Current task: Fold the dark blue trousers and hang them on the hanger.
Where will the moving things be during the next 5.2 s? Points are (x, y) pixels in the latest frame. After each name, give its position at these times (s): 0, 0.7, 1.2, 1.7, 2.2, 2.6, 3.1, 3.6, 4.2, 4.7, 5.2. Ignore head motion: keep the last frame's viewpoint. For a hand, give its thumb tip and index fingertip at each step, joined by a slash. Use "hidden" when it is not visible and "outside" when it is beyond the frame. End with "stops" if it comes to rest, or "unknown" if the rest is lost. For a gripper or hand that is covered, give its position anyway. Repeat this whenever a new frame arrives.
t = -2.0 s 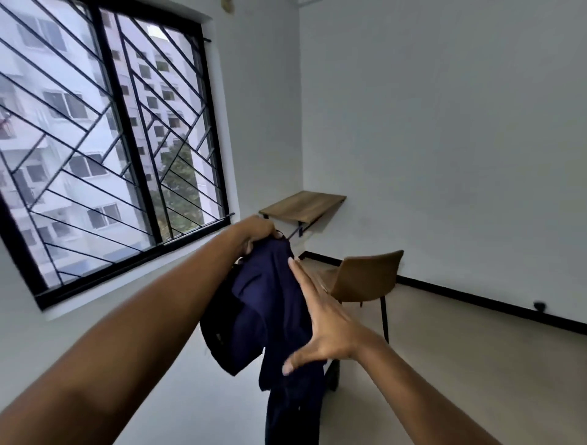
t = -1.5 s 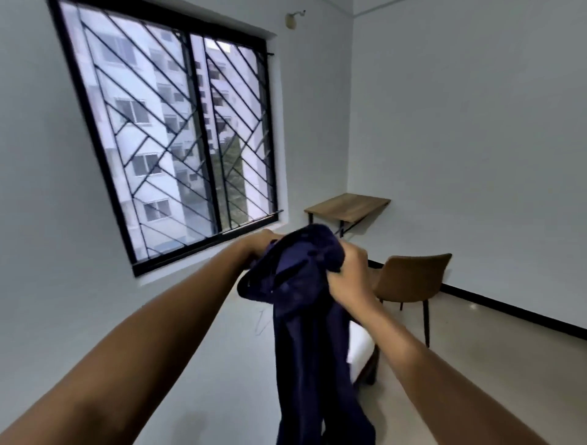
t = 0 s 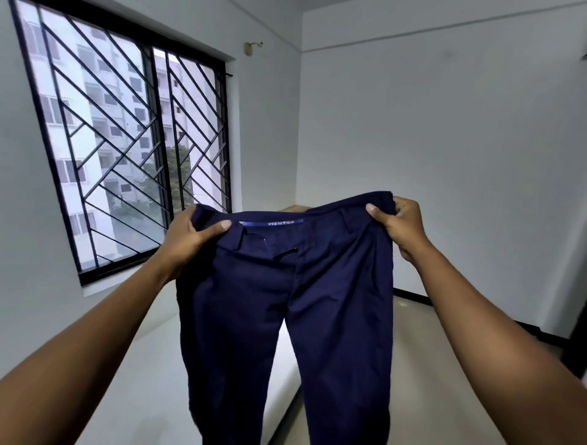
dark blue trousers: (289, 317) (293, 334) (268, 361) (249, 365) (239, 373) (252, 340) (280, 319) (295, 321) (266, 326) (261, 318) (287, 376)
left hand: (228, 223)/(219, 223) (231, 221)/(224, 230) (276, 211)/(273, 226) (263, 245)/(255, 250) (223, 274)/(241, 259) (194, 336)/(197, 346) (206, 317)/(210, 323) (247, 313)/(254, 316) (213, 292)/(212, 277) (193, 296)/(197, 297) (224, 410)/(237, 409)
right hand: (366, 208)/(369, 205) (349, 223)/(361, 232) (280, 222)/(295, 242) (269, 229)/(261, 247) (258, 227)/(254, 236) (267, 193)/(263, 204) (312, 172)/(304, 181) (327, 179)/(319, 187) (356, 190)/(350, 197) (333, 185)/(328, 194) (304, 250)/(298, 255)

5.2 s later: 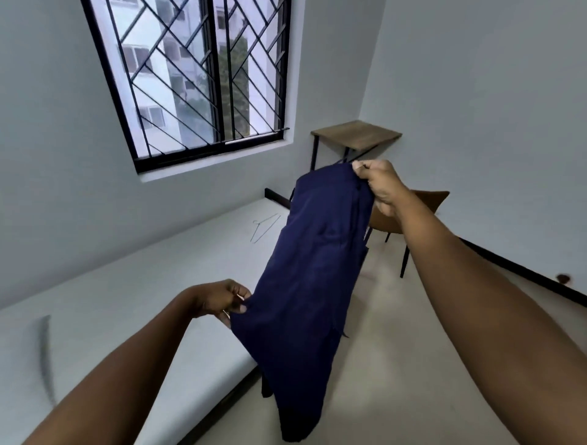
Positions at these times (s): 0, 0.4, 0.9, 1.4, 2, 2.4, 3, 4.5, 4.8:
dark blue trousers: (305, 298) (283, 292) (232, 257) (228, 281) (226, 275) (229, 283) (231, 285) (226, 273) (225, 266)
left hand: (239, 311)/(251, 313) (233, 312)/(243, 311) (192, 262)/(200, 259) (198, 267)/(199, 271) (200, 238)/(197, 237) (192, 270)/(191, 277) (251, 343)/(248, 343) (210, 287)/(210, 291) (206, 277)/(201, 279)
right hand: (352, 167)/(344, 172) (305, 189)/(301, 198) (231, 190)/(231, 196) (233, 229)/(237, 239) (222, 225)/(223, 223) (240, 244)/(245, 252) (271, 323)/(273, 326) (242, 263)/(244, 263) (222, 207)/(229, 204)

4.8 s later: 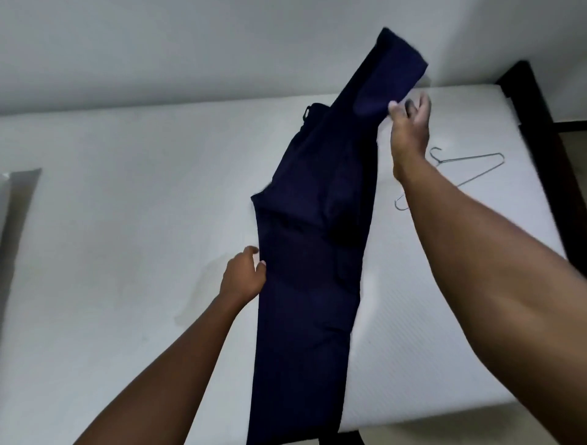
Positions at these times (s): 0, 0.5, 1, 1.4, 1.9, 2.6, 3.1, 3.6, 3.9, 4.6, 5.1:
dark blue trousers: (312, 248) (310, 235) (310, 235) (310, 235) (310, 235) (309, 266) (307, 274) (308, 267) (308, 265) (307, 263) (307, 273)
metal wire hanger: (449, 174) (449, 174) (443, 215) (431, 303) (336, 370) (316, 370) (292, 376) (290, 383) (292, 367) (284, 361) (269, 383)
left hand: (262, 261)/(255, 250) (297, 267)/(297, 252) (343, 307)/(353, 295) (289, 351)/(290, 339) (232, 400)/(237, 388) (237, 376)/(247, 366) (222, 400)/(220, 409) (256, 423)/(261, 418) (255, 371)/(252, 358) (271, 383)/(274, 385) (242, 421)/(249, 424)
right hand: (387, 109)/(413, 99) (395, 240)/(393, 228) (411, 266)/(410, 270) (379, 344)/(373, 337) (269, 386)/(261, 373) (315, 430)/(339, 423) outside (328, 418)/(338, 415) (308, 393)/(337, 392) (322, 388)/(321, 372) (305, 388)/(316, 349)

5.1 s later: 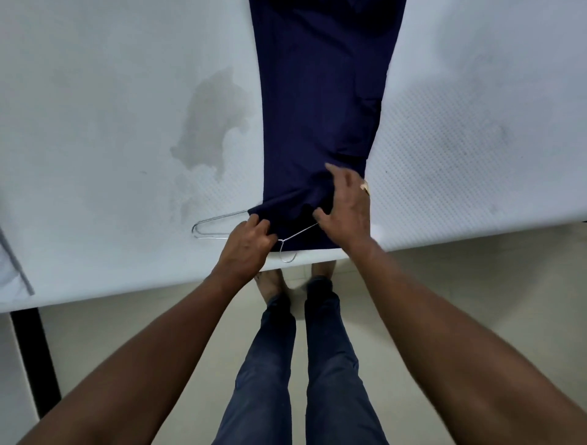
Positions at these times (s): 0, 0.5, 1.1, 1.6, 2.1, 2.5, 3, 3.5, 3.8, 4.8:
dark blue trousers: (319, 101) (322, 73) (326, 62) (326, 41) (325, 43) (324, 43) (328, 36) (323, 47) stops
metal wire hanger: (280, 233) (284, 227) (283, 235) (283, 235) (283, 235) (283, 235) (283, 235) (288, 218) (291, 211) (306, 204)
left hand: (256, 241)/(263, 245) (273, 222)/(267, 225) (295, 123)/(293, 112) (303, 2)/(286, 10) (302, 9)/(294, 5) (296, 8)/(292, 6) outside (263, 108)/(270, 101) (243, 196)/(240, 181) (232, 179)/(243, 165)
right hand: (319, 210)/(330, 171) (342, 116)/(355, 111) (344, 94)/(341, 97) (366, 10)/(376, 19) (362, 8)/(372, 6) (368, 12)/(379, 16) (395, 5)/outside (380, 102)/(385, 107) (349, 138)/(360, 160) (316, 235)/(311, 235)

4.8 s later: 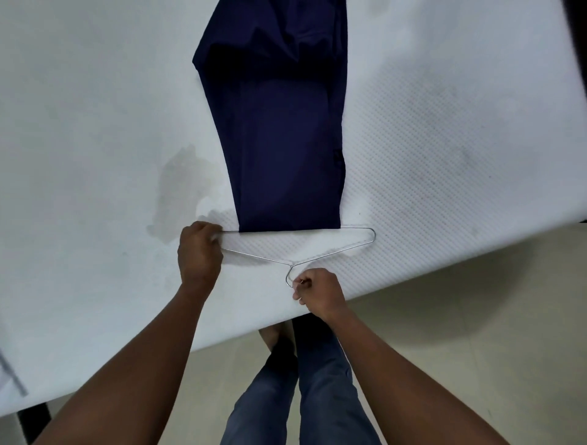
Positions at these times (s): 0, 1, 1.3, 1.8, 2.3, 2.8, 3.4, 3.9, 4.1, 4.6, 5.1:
dark blue trousers: (280, 106) (282, 93) (282, 84) (283, 92) (289, 96) (288, 99) (280, 106) (278, 116) (274, 124) (273, 115) (277, 137)
metal wire hanger: (292, 250) (290, 250) (290, 250) (290, 250) (290, 250) (290, 250) (290, 250) (287, 252) (286, 252) (268, 246) (282, 250)
left hand: (208, 248)/(218, 231) (285, 135)/(283, 114) (279, 131)/(283, 115) (266, 122)/(272, 116) (255, 69)/(254, 14) (238, 168)/(238, 164) (240, 199)/(249, 179) (255, 252)/(258, 274) (268, 254)/(270, 269) (256, 258)/(263, 252) (280, 269)/(259, 258)
right hand: (301, 289)/(295, 291) (327, 13)/(335, 21) outside/(334, 8) (334, 31)/(340, 36) (319, 74)/(316, 86) (336, 108)/(332, 106) (327, 185)/(324, 185) (322, 199)/(330, 195) (288, 198)/(314, 190) (289, 249)/(301, 255) (290, 255)/(289, 265)

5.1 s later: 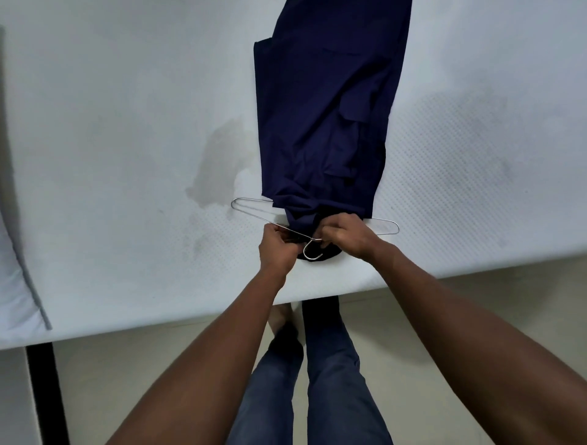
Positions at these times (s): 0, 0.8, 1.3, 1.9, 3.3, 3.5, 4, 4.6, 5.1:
dark blue trousers: (326, 119) (323, 149) (318, 153) (323, 142) (333, 136) (333, 136) (332, 140) (330, 140) (329, 144)
left hand: (309, 247)/(290, 233) (313, 348)/(312, 354) (281, 294)/(272, 297) (266, 285)/(263, 286) (249, 201)/(254, 214) (271, 245)/(270, 255) (275, 270)/(271, 277) (263, 275)/(259, 280) (253, 272)/(252, 281)
right hand: (322, 234)/(319, 244) (376, 238)/(367, 243) (345, 270)/(347, 276) (341, 288)/(348, 299) (398, 227)/(391, 231) (354, 258)/(358, 264) (353, 281)/(358, 292) (354, 287)/(358, 294) (311, 276)/(318, 263)

